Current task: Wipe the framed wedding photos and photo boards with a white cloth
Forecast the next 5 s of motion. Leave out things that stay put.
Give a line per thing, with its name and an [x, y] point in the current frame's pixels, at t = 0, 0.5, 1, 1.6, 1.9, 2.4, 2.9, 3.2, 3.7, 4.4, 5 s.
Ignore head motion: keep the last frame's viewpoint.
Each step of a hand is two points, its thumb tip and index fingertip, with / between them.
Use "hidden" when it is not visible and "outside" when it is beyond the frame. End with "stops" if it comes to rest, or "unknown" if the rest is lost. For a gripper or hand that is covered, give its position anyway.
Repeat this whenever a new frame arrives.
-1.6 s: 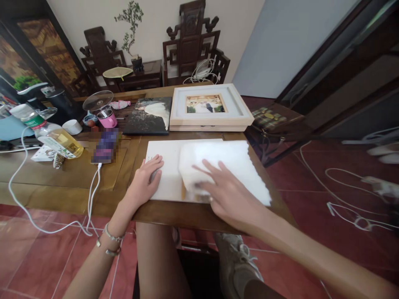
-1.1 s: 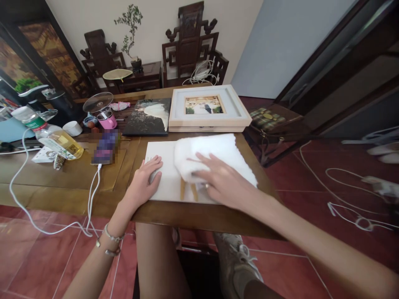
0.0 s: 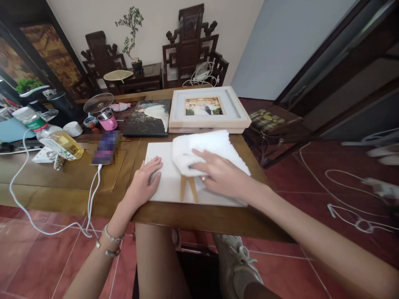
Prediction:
white cloth: [208, 154] [212, 172] [203, 160] [206, 185] [201, 181] [198, 166] [200, 164] [186, 152] [208, 178] [183, 138] [240, 187]
left hand: [161, 173]/[167, 166] [161, 173]/[167, 166] [160, 173]/[167, 166] [160, 173]/[167, 167] [158, 173]/[167, 166] [159, 172]/[167, 167] [160, 172]/[167, 166] [150, 166]/[154, 148] [158, 170]/[165, 161] [161, 173]/[167, 166] [161, 174]/[167, 167]
right hand: [206, 175]/[185, 169] [198, 200]/[182, 191] [195, 181]/[178, 174] [191, 217]/[175, 210] [188, 209]/[173, 202] [183, 188]/[172, 181] [189, 188]/[175, 181] [173, 177]/[166, 173] [187, 203]/[177, 194] [176, 151]/[166, 153] [238, 216]/[213, 215]

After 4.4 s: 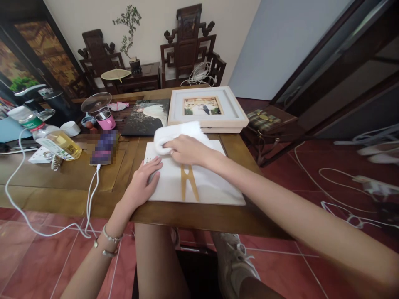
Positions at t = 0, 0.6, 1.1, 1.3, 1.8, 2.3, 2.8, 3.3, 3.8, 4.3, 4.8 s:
white cloth: [182, 138] [238, 186] [217, 148] [215, 143] [248, 159] [221, 150] [227, 173] [206, 163] [198, 153] [199, 174] [197, 157]
left hand: [160, 173]/[166, 166] [160, 173]/[166, 166] [160, 174]/[166, 166] [160, 174]/[166, 166] [160, 173]/[166, 166] [160, 173]/[165, 166] [160, 174]/[165, 166] [160, 173]/[166, 166] [160, 173]/[166, 166] [160, 173]/[166, 167] [158, 170]/[161, 156]
right hand: [175, 151]/[165, 153] [237, 214]/[212, 213] [212, 166]/[197, 163] [204, 158]/[194, 154] [264, 182]/[232, 184] [219, 170]/[199, 166] [232, 195]/[204, 192] [199, 188]/[181, 183] [193, 175]/[177, 169] [182, 200]/[174, 196] [184, 178]/[173, 172]

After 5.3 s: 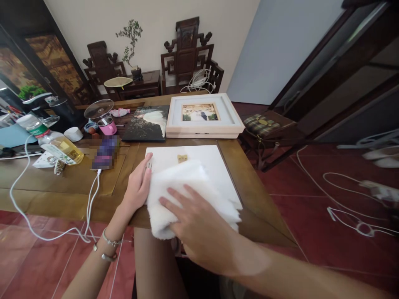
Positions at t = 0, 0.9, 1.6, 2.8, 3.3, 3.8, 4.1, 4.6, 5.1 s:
white cloth: [188, 195] [191, 146] [223, 180] [197, 149] [202, 210] [198, 151] [199, 165] [200, 172] [203, 172]
left hand: [150, 169]/[152, 154] [157, 177]/[162, 166] stops
right hand: [175, 230]/[167, 224] [185, 160]/[172, 156] [225, 215]/[201, 209] [186, 164]/[175, 159] [185, 253]/[178, 242] [187, 169]/[178, 164] [187, 190]/[176, 182] [191, 198]/[177, 192] [189, 201]/[176, 192]

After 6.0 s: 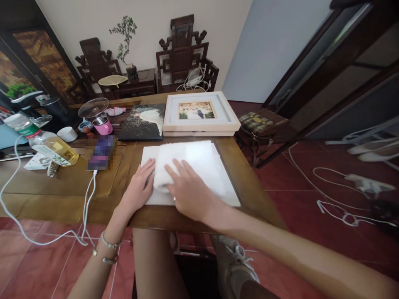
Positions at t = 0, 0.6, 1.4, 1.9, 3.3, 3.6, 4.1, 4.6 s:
white cloth: [190, 168] [191, 155] [193, 169] [171, 145] [218, 155] [241, 206] [209, 150] [193, 210]
right hand: [170, 192]/[166, 186] [177, 174]/[168, 168] [178, 189]/[170, 186] [160, 157]/[156, 158] [211, 172]/[198, 170] [239, 234]/[221, 239] [196, 164]/[185, 159] [177, 251]/[165, 236]

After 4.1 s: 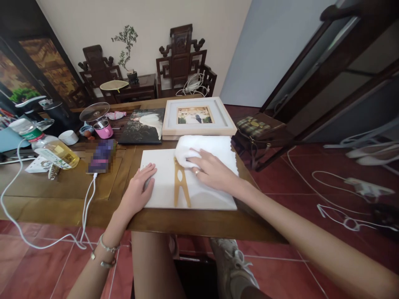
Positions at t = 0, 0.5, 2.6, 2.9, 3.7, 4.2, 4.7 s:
white cloth: [207, 154] [191, 213] hidden [250, 218] [218, 180] [214, 193] [214, 193]
white wedding photo board: [183, 179] [183, 173] hidden [196, 172] [138, 175] [123, 126] [120, 115]
dark wedding photo board: [142, 126] [142, 126] [142, 126] [142, 126] [142, 126] [137, 132] [133, 138]
left hand: [155, 179]/[160, 171] [153, 180]/[161, 171] [111, 178]/[110, 151] [147, 197]/[143, 175] [108, 188]/[109, 183] [103, 124]/[107, 120] [131, 141]/[130, 141]
right hand: [194, 168]/[184, 163] [175, 254]/[163, 239] unknown

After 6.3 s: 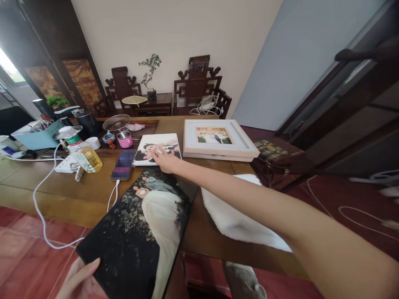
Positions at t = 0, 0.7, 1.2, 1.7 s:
white cloth: [240, 216] [240, 216] [272, 220] [255, 201]
dark wedding photo board: [143, 231] [146, 218] [179, 213] [190, 193]
left hand: [100, 257]/[103, 235] [109, 217]/[105, 205] [134, 205]/[126, 194] [157, 183]/[146, 182]
right hand: [158, 166]/[152, 158] [171, 171]/[168, 162] [283, 264]/[262, 218] [261, 222]/[248, 205]

